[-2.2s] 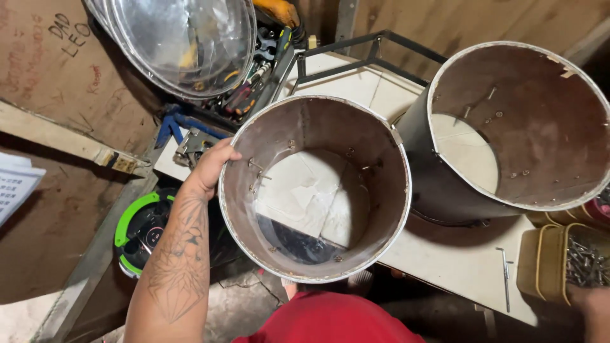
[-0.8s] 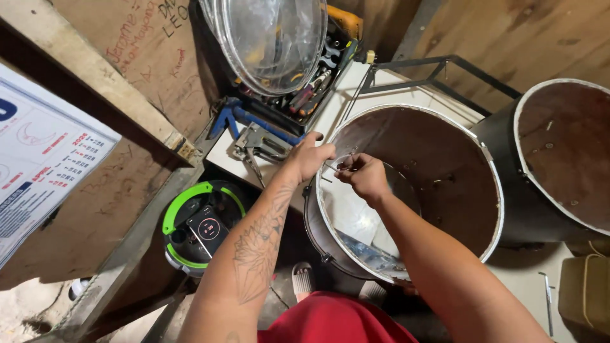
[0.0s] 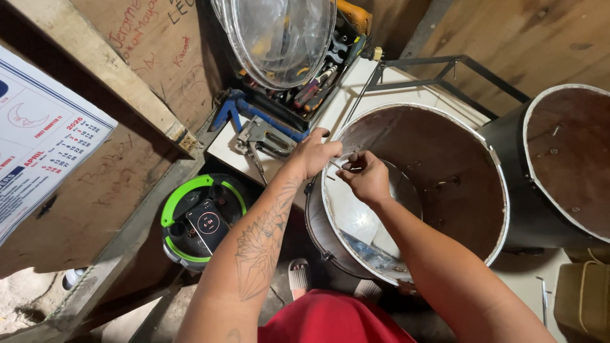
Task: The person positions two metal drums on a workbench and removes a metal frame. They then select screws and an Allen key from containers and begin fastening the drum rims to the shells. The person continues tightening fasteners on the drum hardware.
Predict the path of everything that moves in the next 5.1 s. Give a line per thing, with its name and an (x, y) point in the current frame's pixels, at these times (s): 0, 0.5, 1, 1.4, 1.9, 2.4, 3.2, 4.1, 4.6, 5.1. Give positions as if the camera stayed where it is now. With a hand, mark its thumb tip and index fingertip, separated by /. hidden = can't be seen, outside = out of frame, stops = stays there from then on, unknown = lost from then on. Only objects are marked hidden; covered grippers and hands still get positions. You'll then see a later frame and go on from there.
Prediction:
right hand: (340, 172)/(350, 163) (340, 171)/(349, 161) (338, 172)/(348, 163) (341, 166)/(349, 161) (339, 165)/(346, 162) (346, 188)/(342, 176) (339, 191)/(339, 179) (337, 171)/(340, 176) (338, 169)/(339, 172) (342, 157)/(335, 172)

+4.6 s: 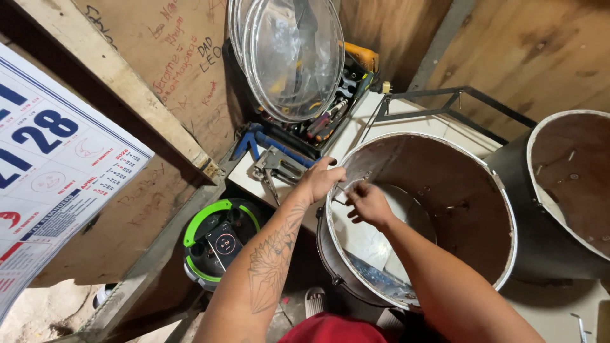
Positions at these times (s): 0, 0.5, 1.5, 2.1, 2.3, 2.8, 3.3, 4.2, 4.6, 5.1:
drum shell with brown interior: (417, 223) (417, 222) (417, 221) (418, 221) (418, 220) (403, 222) (383, 218) (385, 220) (386, 220) (395, 226)
left hand: (347, 174)/(336, 160) (347, 175)/(336, 161) (348, 175)/(337, 161) (347, 175)/(336, 161) (348, 176)/(336, 162) (344, 174)/(338, 161) (328, 176)/(333, 166) (330, 175)/(334, 167) (330, 176)/(334, 167) (338, 177)/(333, 164)
right hand: (345, 193)/(347, 196) (349, 181)/(344, 196) (343, 195)/(346, 195) (345, 189)/(345, 196) (340, 184)/(343, 194) (337, 199)/(341, 194) (344, 185)/(345, 197) (343, 188)/(346, 193) (339, 191)/(340, 195) (337, 192)/(336, 197)

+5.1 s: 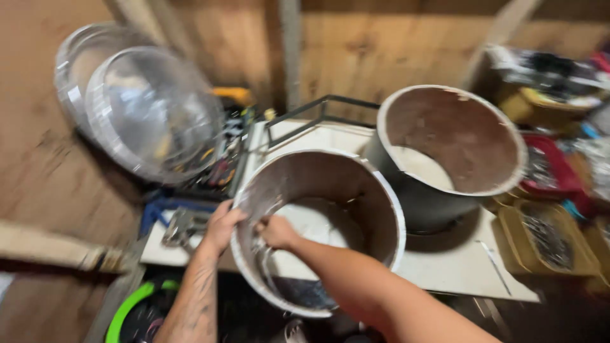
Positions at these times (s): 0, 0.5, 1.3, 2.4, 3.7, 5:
right hand: (252, 226)/(255, 230) (256, 227)/(258, 223) (258, 219)/(258, 232) (258, 215)/(258, 231) stops

